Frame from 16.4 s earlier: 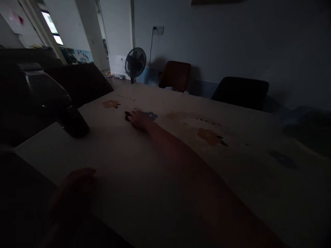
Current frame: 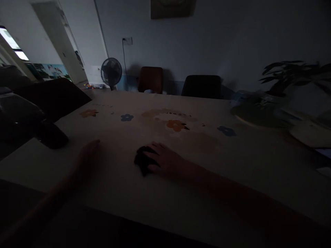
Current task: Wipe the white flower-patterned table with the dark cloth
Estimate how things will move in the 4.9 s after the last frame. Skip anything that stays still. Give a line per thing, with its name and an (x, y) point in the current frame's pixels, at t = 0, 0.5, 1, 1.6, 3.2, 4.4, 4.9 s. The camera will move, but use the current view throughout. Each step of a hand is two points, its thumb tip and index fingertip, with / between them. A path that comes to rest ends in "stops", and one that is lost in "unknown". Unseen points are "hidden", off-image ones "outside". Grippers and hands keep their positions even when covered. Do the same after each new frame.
dark cloth: (145, 160) (120, 117) (120, 130) (132, 152) (126, 110) (130, 127) (115, 129)
right hand: (146, 167)/(142, 152) (120, 118)/(123, 113) (123, 134)/(122, 129) (183, 165)/(171, 152) (192, 166)/(185, 165) (192, 166)/(186, 166) unknown

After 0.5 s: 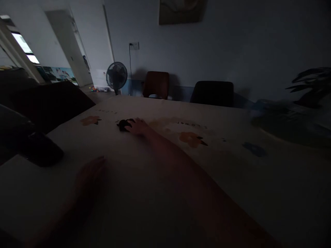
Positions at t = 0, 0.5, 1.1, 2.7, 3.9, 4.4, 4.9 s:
dark cloth: (125, 125) (124, 143) (138, 173) (131, 117) (135, 138) (119, 141) (102, 143)
right hand: (125, 127)/(128, 121) (127, 148)/(126, 140) (219, 215)/(192, 182) (219, 201)/(207, 195) (221, 204)/(208, 198) unknown

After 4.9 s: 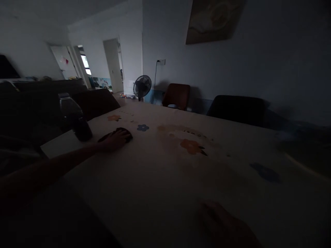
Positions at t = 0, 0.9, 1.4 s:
dark cloth: (117, 136) (168, 191) (148, 165)
left hand: (124, 142)/(130, 140) (174, 212)/(187, 204) (142, 140)/(143, 144)
right hand: (200, 210)/(193, 208) (219, 194)/(211, 189) (221, 194)/(211, 187)

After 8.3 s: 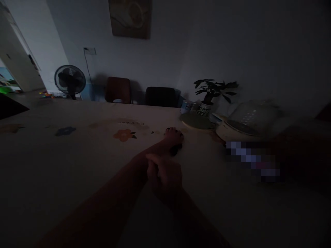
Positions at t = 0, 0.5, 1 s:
dark cloth: (175, 145) (122, 147) (76, 140)
left hand: (182, 136)/(178, 133) (126, 137)/(129, 138) (85, 131)/(84, 133)

